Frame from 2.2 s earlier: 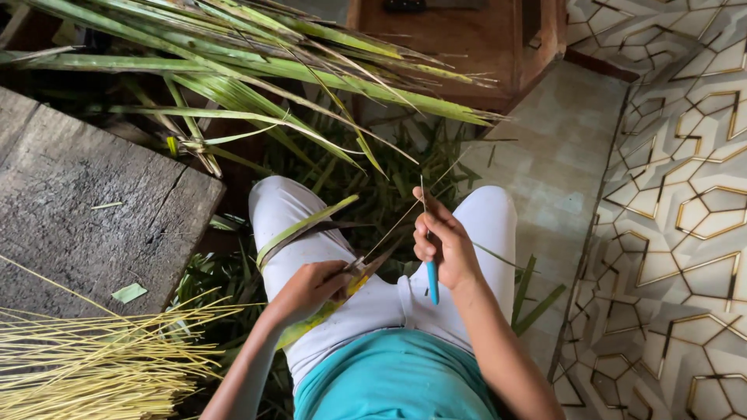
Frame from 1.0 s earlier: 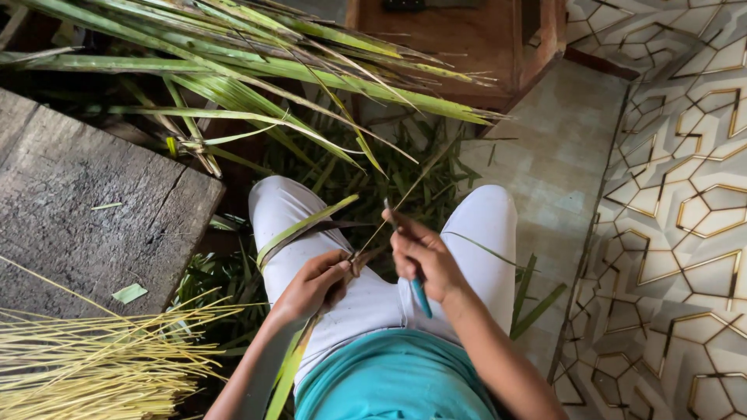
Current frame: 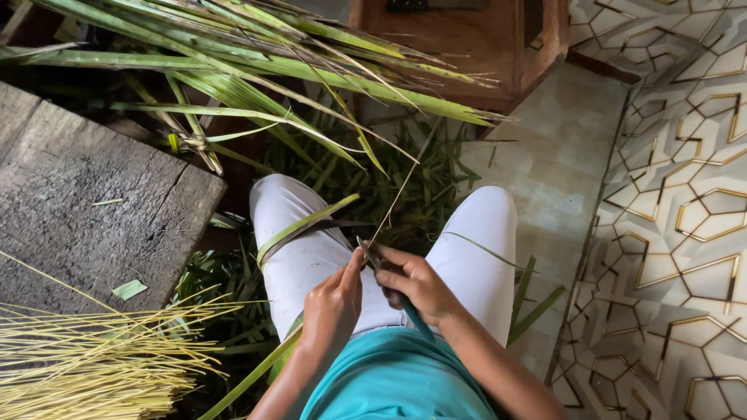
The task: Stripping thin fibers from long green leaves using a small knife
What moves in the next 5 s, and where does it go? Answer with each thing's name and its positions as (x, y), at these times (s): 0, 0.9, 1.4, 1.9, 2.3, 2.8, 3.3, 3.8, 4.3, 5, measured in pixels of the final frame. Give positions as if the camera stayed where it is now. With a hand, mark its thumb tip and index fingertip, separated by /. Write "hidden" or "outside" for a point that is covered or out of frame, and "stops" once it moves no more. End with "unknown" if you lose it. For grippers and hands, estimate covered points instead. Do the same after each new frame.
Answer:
small knife with blue handle: (394, 289) (413, 274) (420, 264) (414, 275) (403, 286) (431, 256) (411, 281) (429, 277) (404, 292) (430, 252)
long green leaf with thin yellow midrib: (362, 254) (365, 267) (365, 269) (374, 257) (366, 259) (365, 269) (368, 269) (369, 265) (377, 259) (359, 271)
left hand: (355, 278)/(356, 247) (357, 295)/(360, 266) (354, 301)/(357, 271) (369, 276)/(374, 257) (357, 281)/(362, 256) (356, 292)/(359, 271) (363, 282)/(375, 280) (365, 264)/(379, 268) (368, 262)/(380, 272) (355, 289)/(366, 296)
right hand: (379, 276)/(364, 248) (400, 251)/(388, 222) (407, 242)/(397, 214) (402, 256)/(392, 225) (388, 274)/(376, 235) (421, 233)/(408, 207) (402, 261)/(390, 234) (420, 260)/(408, 227) (389, 282)/(382, 248) (421, 231)/(412, 206)

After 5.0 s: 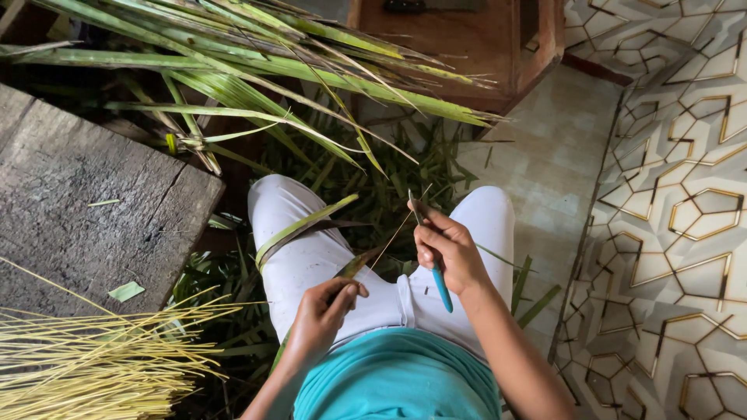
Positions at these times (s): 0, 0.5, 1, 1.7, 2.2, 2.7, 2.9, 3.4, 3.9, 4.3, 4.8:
small knife with blue handle: (430, 252) (409, 291) (426, 264) (398, 294) (447, 245) (424, 267) (408, 294) (440, 254) (392, 300) (396, 292) (403, 299)
long green leaf with thin yellow midrib: (358, 272) (353, 272) (351, 275) (356, 270) (351, 277) (354, 269) (360, 262) (355, 275) (367, 259) (374, 253) (374, 262)
left hand: (355, 289)/(366, 296) (343, 281)/(355, 291) (347, 294)/(358, 307) (348, 282)/(356, 297) (337, 292)/(343, 308) (350, 281)/(360, 292) (357, 266)/(366, 275) (349, 291)/(357, 297) (365, 277)/(364, 278) (365, 272)/(377, 255) (363, 267)/(373, 246)
right hand: (420, 232)/(411, 207) (393, 277)/(386, 231) (417, 243)/(406, 217) (383, 291)/(370, 255) (440, 222)/(430, 200) (416, 242)/(405, 215) (387, 271)/(375, 241) (437, 229)/(431, 196) (376, 289)/(367, 255) (381, 271)/(372, 253) (390, 275)/(380, 262)

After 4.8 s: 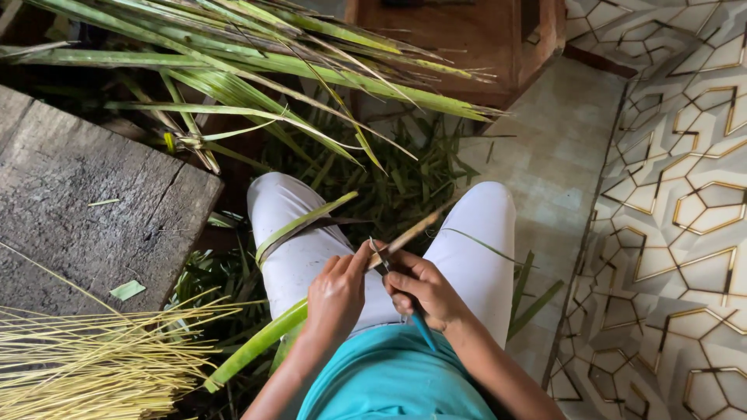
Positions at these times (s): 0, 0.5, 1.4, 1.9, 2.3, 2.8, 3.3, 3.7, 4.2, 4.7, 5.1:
small knife with blue handle: (403, 296) (399, 281) (408, 273) (401, 290) (424, 262) (433, 238) (405, 279) (419, 270) (422, 269) (390, 289) (397, 280)
long green leaf with thin yellow midrib: (373, 260) (376, 250) (362, 256) (365, 257) (362, 267) (359, 272) (358, 264) (359, 261) (362, 261) (370, 257) (371, 258)
left hand: (362, 265)/(372, 244) (361, 279)/(365, 238) (354, 276)/(354, 243) (358, 278)/(368, 252) (356, 285)/(371, 264) (350, 296)/(367, 279) (350, 289)/(356, 262) (352, 280)/(361, 255) (356, 275)/(360, 279) (357, 259)/(359, 279) (366, 272)/(368, 267)
right hand: (389, 273)/(380, 259) (387, 264)/(374, 247) (393, 247)/(379, 224) (385, 274)/(368, 244) (407, 242)/(393, 213) (423, 215)/(409, 194) (392, 260)/(376, 233) (404, 245)/(389, 217) (413, 246)/(394, 219) (373, 277)/(375, 281) (386, 261)/(379, 241)

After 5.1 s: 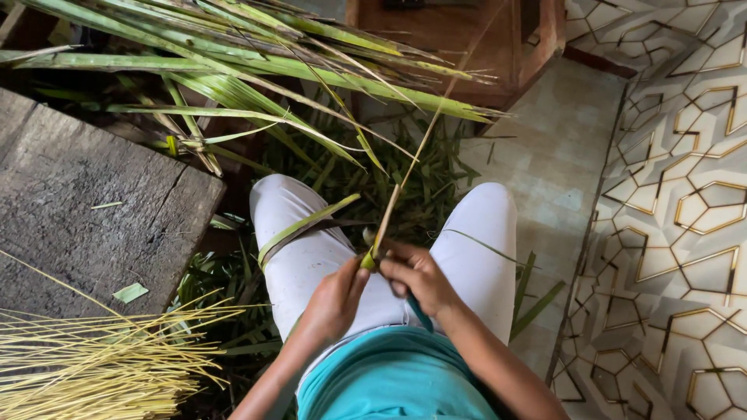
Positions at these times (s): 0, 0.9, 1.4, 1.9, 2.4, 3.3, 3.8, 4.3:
small knife with blue handle: (397, 281) (409, 271) (403, 285) (435, 237) (405, 278) (435, 252) (422, 261) (391, 293)
long green leaf with thin yellow midrib: (370, 259) (357, 263) (354, 263) (354, 274) (357, 266) (357, 272) (374, 260) (377, 254)
left hand: (365, 274)/(367, 268) (350, 280)/(349, 257) (352, 274)/(356, 273) (354, 290)/(361, 289) (342, 282)/(343, 247) (357, 290)/(357, 271) (357, 283)/(360, 280) (361, 261)/(370, 277)
right hand: (385, 262)/(378, 242) (396, 248)/(384, 221) (383, 268)/(369, 237) (427, 212)/(415, 191) (390, 254)/(373, 233) (426, 226)/(413, 201) (412, 234)/(401, 208) (370, 279)/(376, 278)

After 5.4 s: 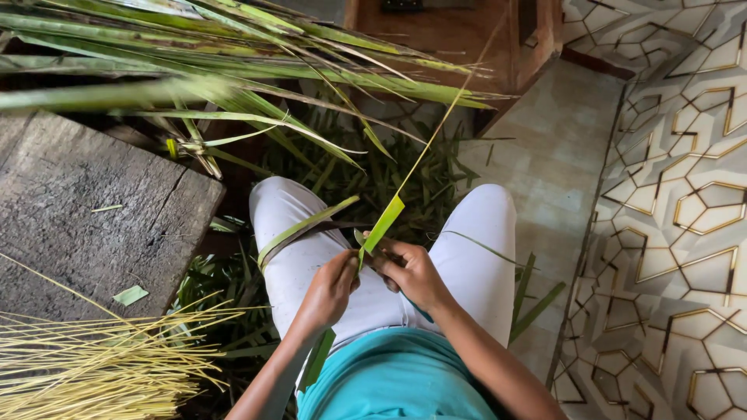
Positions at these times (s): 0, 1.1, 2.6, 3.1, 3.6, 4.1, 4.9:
small knife with blue handle: (392, 276) (435, 237) (407, 282) (404, 296) (397, 297) (401, 294) (400, 285)
long green leaf with thin yellow midrib: (373, 239) (360, 269) (371, 263) (382, 253) (387, 256) (390, 248) (371, 256)
left hand: (356, 261)/(367, 269) (359, 285)/(364, 257) (378, 288)/(368, 263) (371, 275)/(373, 273) (364, 272)/(374, 282) (369, 266)/(378, 280) (360, 256)/(371, 267)
right hand: (371, 257)/(368, 255) (428, 212)/(417, 190) (395, 259)/(383, 233) (383, 281)/(369, 261) (372, 287)/(377, 287) (384, 278)/(384, 278) (384, 270)/(375, 242)

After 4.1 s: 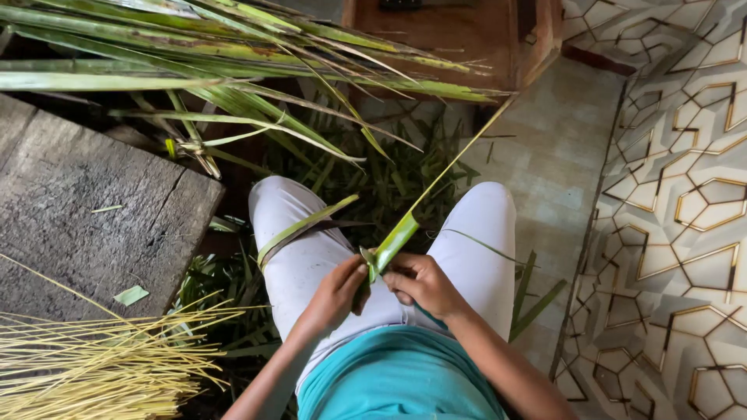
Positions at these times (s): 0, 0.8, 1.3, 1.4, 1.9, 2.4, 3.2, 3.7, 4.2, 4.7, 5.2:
small knife with blue handle: (400, 292) (399, 283) (430, 247) (408, 277) (426, 253) (454, 227) (406, 287) (417, 269) (411, 265) (398, 284) (407, 287)
long green leaf with thin yellow midrib: (389, 246) (369, 254) (365, 266) (364, 261) (366, 266) (357, 276) (371, 247) (365, 253) (376, 245) (387, 240) (386, 247)
left hand: (368, 264)/(377, 278) (359, 255)/(370, 266) (354, 274)/(362, 287) (354, 270)/(362, 283) (354, 275)/(365, 290) (341, 287)/(354, 302) (357, 271)/(362, 286) (349, 288)/(355, 274) (348, 263)/(371, 269) (368, 266)/(371, 282) (367, 264)/(373, 283)
right hand: (382, 276)/(382, 276) (383, 268)/(373, 240) (417, 221)/(409, 200) (389, 256)/(382, 230) (416, 229)/(405, 205) (447, 201)/(440, 177) (390, 265)/(379, 243) (402, 245)/(388, 215) (403, 239)/(389, 221) (379, 273)/(379, 268) (393, 276)/(379, 258)

